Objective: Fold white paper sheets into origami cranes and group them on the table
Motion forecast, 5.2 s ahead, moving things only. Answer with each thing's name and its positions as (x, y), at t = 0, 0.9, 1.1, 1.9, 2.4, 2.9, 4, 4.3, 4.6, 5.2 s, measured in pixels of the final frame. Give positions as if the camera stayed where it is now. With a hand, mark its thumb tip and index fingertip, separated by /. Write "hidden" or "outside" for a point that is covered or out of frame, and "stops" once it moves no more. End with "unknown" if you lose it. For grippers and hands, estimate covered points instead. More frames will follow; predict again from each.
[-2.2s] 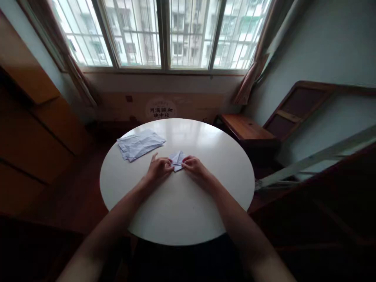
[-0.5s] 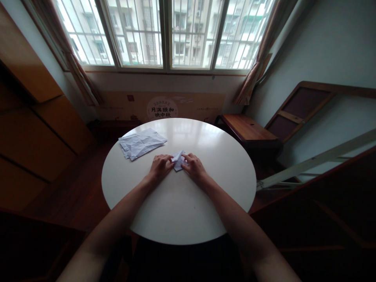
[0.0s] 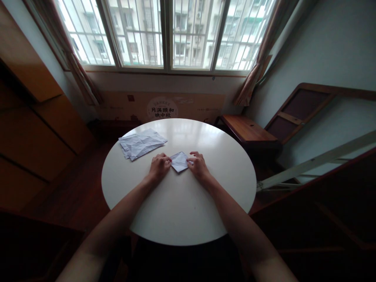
left hand: (170, 162)/(172, 162) (180, 173)/(182, 166) (176, 168)/(181, 167) (177, 173)/(178, 163) (177, 172)/(178, 163) (176, 172)/(178, 163) (173, 165)/(174, 167) (174, 166)/(174, 167) (174, 166)/(174, 167) (176, 173)/(176, 167)

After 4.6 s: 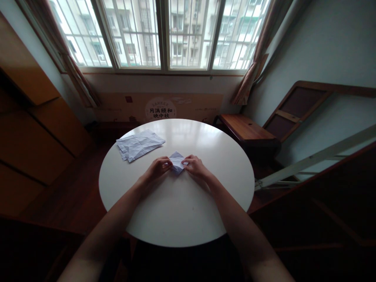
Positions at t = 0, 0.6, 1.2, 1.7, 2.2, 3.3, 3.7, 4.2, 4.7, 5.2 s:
folded white paper: (177, 163) (177, 164) (177, 164) (176, 164) (177, 165) (176, 171) (177, 173) (177, 173) (179, 161) (176, 159)
left hand: (173, 166)/(173, 168) (175, 173)/(175, 167) (174, 167)/(174, 169) (173, 166)/(172, 165) (171, 169)/(175, 162) (174, 163)/(174, 162) (175, 162)/(176, 163) (177, 162)/(180, 162) (189, 174)/(188, 169) (179, 166)/(176, 170)
right hand: (184, 166)/(181, 164) (184, 166)/(181, 164) (183, 165)/(181, 163) (182, 163)/(181, 163) (183, 167)/(180, 164) (181, 163)/(186, 169) (179, 166)/(183, 169) (183, 159)/(183, 160) (192, 155)/(192, 160) (192, 156)/(192, 163)

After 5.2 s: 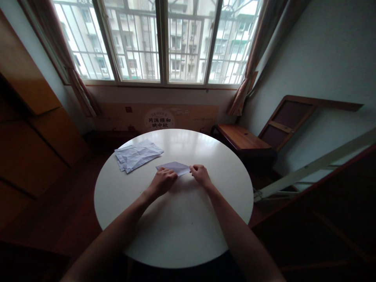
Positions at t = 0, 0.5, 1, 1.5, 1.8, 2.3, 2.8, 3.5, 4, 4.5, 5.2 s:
left hand: (177, 177)/(174, 181) (175, 180)/(174, 184) (175, 180)/(173, 183) (175, 182)/(175, 185) (176, 179)/(175, 183) (174, 178)/(176, 180) (172, 177)/(178, 168) (169, 175)/(171, 168) (173, 178)/(176, 172) stops
right hand: (190, 166)/(190, 174) (185, 172)/(183, 168) (182, 180)/(180, 179) (181, 181)/(180, 180) (180, 179)/(180, 179) (183, 178)/(185, 177) (183, 177)/(179, 173) (186, 177)/(183, 176) (182, 175)/(179, 173) (191, 172)/(189, 172) (192, 171)/(190, 172)

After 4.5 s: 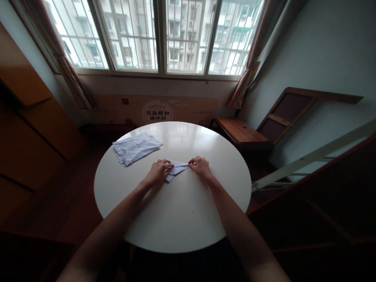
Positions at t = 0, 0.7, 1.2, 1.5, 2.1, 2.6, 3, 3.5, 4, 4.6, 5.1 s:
left hand: (171, 169)/(175, 166) (171, 169)/(174, 166) (175, 174)/(175, 166) (176, 175)/(177, 161) (171, 163)/(175, 161) (169, 168)/(170, 156) (175, 174)/(178, 168) (174, 181)/(176, 169) (173, 180)/(175, 170) (174, 173)/(176, 170) (175, 182)/(176, 174)
right hand: (190, 164)/(188, 164) (192, 164)/(190, 164) (188, 167)/(184, 162) (186, 161)/(184, 159) (186, 156)/(184, 151) (182, 162)/(180, 160) (181, 169)/(179, 167) stops

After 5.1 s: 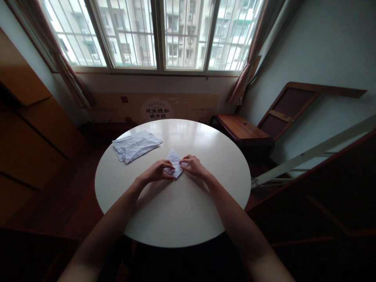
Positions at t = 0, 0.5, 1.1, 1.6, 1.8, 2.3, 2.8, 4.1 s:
left hand: (175, 179)/(176, 171) (175, 177)/(176, 173) (174, 170)/(176, 170) (169, 172)/(174, 163) (169, 171)/(175, 164) (169, 170)/(175, 165) (169, 167)/(176, 164) (169, 159)/(168, 152)
right hand: (181, 167)/(179, 163) (181, 167)/(179, 163) (181, 167)/(179, 163) (181, 167)/(179, 163) (181, 167)/(179, 163) (180, 167)/(179, 163) (182, 166)/(177, 163) (179, 162)/(181, 147)

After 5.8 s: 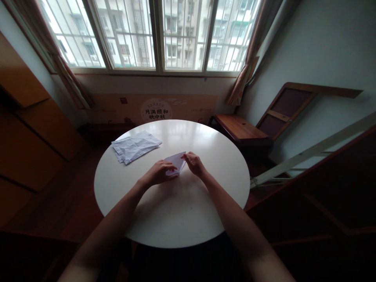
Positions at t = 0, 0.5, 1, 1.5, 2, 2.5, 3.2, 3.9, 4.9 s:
left hand: (177, 176)/(178, 172) (168, 165)/(174, 156) (174, 171)/(176, 170) (168, 163)/(171, 154) (158, 161)/(163, 158) (169, 168)/(174, 166) (166, 168)/(172, 165) (172, 172)/(174, 169) (169, 169)/(171, 161)
right hand: (184, 155)/(180, 160) (179, 162)/(181, 162) (182, 166)/(179, 156) (179, 168)/(177, 163) (180, 168)/(178, 163) (179, 167)/(177, 166) (186, 164)/(185, 163) (183, 165)/(182, 160) (182, 164)/(179, 160)

